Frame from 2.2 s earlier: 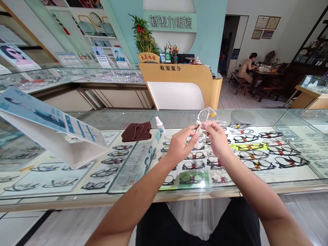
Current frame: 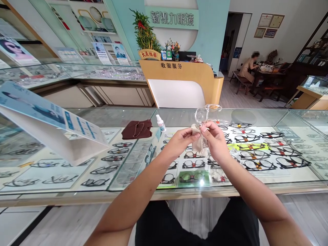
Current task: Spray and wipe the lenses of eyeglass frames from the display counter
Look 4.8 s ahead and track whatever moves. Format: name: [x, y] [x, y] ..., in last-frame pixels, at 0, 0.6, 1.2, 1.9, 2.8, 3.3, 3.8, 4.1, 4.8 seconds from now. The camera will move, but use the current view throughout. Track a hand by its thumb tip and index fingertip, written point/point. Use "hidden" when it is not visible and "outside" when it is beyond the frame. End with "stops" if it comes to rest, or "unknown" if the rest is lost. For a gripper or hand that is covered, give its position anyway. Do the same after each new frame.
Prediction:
clear-framed eyeglasses: [203, 123] [202, 122] [199, 124] [200, 124] [200, 124] [200, 123] [201, 123] [199, 122] [193, 130]
beige cleaning cloth: [197, 139] [195, 135] [197, 140] [195, 137] [195, 137] [197, 137] [197, 137] [191, 130] [190, 130]
left hand: [205, 134]/[200, 137] [205, 134]/[198, 132] [205, 133]/[199, 139] [197, 127]/[198, 132] [197, 129]/[192, 139] [205, 137]/[200, 133] [196, 127]/[199, 133] [184, 120]/[192, 127] [197, 132]/[191, 128]
right hand: [201, 128]/[201, 130] [192, 134]/[199, 128] [198, 126]/[197, 130] [199, 126]/[193, 130] [201, 125]/[197, 129] [202, 125]/[197, 125] [202, 125]/[197, 128] [204, 124]/[200, 131] [195, 134]/[194, 139]

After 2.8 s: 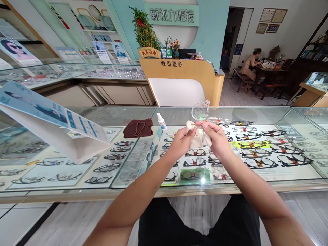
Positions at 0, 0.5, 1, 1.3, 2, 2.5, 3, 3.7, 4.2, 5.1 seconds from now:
clear-framed eyeglasses: [201, 122] [201, 121] [202, 121] [200, 120] [194, 128] [193, 133] [189, 134] [188, 134] [204, 121] [206, 135]
beige cleaning cloth: [196, 135] [198, 135] [198, 135] [191, 128] [191, 128] [188, 130] [184, 131] [183, 132] [177, 123] [186, 136]
left hand: [198, 127]/[193, 137] [206, 135]/[201, 131] [196, 125]/[200, 131] [185, 118]/[192, 125] [198, 130]/[192, 126] [188, 124]/[186, 128] [189, 119]/[183, 131] [185, 118]/[181, 131] [164, 105]/[175, 111] [203, 141]/[195, 118]
right hand: [202, 123]/[198, 127] [202, 123]/[198, 123] [203, 123]/[198, 126] [204, 122]/[201, 129] [196, 132]/[195, 137] [195, 132]/[194, 137] [190, 139]/[187, 143] [188, 139]/[186, 143] [206, 123]/[204, 129] [207, 128]/[208, 137]

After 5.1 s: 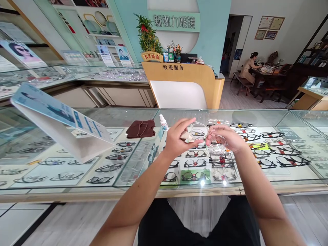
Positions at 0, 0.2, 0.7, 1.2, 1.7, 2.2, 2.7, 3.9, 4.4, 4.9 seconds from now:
clear-framed eyeglasses: [207, 135] [206, 130] [205, 62] [206, 66] [205, 70] [204, 71] [202, 72] [209, 66] [209, 68] [207, 75]
beige cleaning cloth: [188, 137] [181, 134] [157, 84] [159, 85] [164, 89] [165, 91] [166, 91] [163, 84] [166, 86] [172, 90]
left hand: [204, 141]/[196, 120] [200, 137]/[189, 116] [191, 86]/[159, 44] [193, 85]/[170, 43] [195, 84]/[173, 54] [194, 89]/[170, 55] [195, 91]/[170, 55] [192, 88]/[175, 52] [192, 90]/[178, 63] [198, 89]/[177, 69]
right hand: [208, 129]/[209, 138] [216, 121]/[209, 126] [225, 88]/[243, 50] [227, 86]/[237, 60] [226, 87]/[233, 62] [225, 87]/[230, 64] [224, 89]/[224, 68] [226, 86]/[243, 58] [225, 86]/[242, 56] [225, 89]/[228, 70]

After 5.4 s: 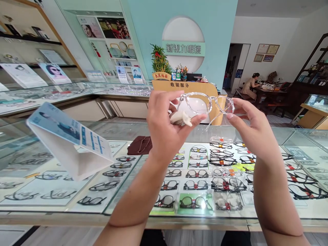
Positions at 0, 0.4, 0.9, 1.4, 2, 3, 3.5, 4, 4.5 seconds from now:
clear-framed eyeglasses: [209, 105] [210, 104] [212, 96] [207, 97] [205, 97] [204, 97] [202, 96] [205, 98] [210, 103]
beige cleaning cloth: [180, 118] [181, 118] [176, 113] [176, 113] [177, 118] [173, 119] [171, 120] [169, 122] [176, 125]
left hand: [207, 119]/[185, 94] [207, 118]/[187, 92] [200, 113]/[185, 88] [198, 112]/[178, 84] [199, 113]/[168, 79] [197, 114]/[164, 79] [196, 113]/[160, 79] [198, 117]/[159, 78] [207, 121]/[169, 80]
right hand: [226, 114]/[225, 101] [225, 115]/[225, 101] [226, 111]/[240, 87] [218, 118]/[241, 80] [221, 114]/[235, 87] unknown

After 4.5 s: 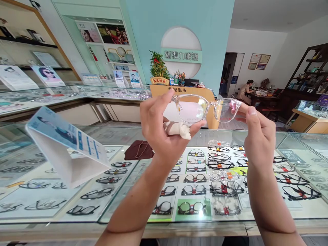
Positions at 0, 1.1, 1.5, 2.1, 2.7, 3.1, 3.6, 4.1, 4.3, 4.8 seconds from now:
clear-framed eyeglasses: [209, 109] [210, 112] [211, 112] [207, 113] [215, 121] [197, 128] [241, 130] [272, 153] stops
beige cleaning cloth: [178, 130] [179, 128] [180, 129] [175, 134] [189, 140] [193, 148] [211, 137] [202, 138] stops
left hand: [207, 126]/[172, 89] [207, 124]/[171, 89] [206, 127]/[173, 91] [206, 124]/[175, 99] [197, 103]/[203, 114] [201, 104]/[209, 122] [232, 140]/[221, 140] [221, 146]/[213, 141] stops
right hand: [249, 107]/[231, 105] [248, 108]/[232, 102] [249, 106]/[230, 102] [236, 105]/[221, 106] [208, 127]/[207, 107] [206, 134]/[201, 121] [246, 132]/[241, 128] [274, 150]/[270, 149] [273, 152]/[269, 150] [271, 150]/[267, 149]

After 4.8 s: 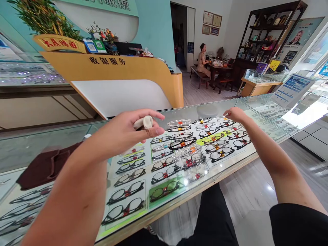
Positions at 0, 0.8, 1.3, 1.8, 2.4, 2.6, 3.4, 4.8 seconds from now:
beige cleaning cloth: [144, 123] [136, 127] [104, 113] [96, 107] [89, 105] [93, 106] [76, 98] [140, 116]
black-framed eyeglasses: [221, 154] [221, 161] [132, 116] [105, 97] [112, 96] [120, 95] [139, 108] [137, 93]
left hand: [170, 127]/[164, 122] [163, 134]/[160, 123] [135, 110]/[140, 111] [134, 105]/[131, 107] [128, 95]/[122, 101] [131, 99]/[124, 102] [84, 88]/[100, 86] [140, 107]/[146, 106]
right hand: [226, 116]/[224, 115] [228, 150]/[227, 154] [161, 113]/[155, 118] [137, 110]/[122, 109] [119, 99]/[130, 106] [120, 98]/[140, 100] [135, 112]/[151, 113] [136, 86]/[148, 96]

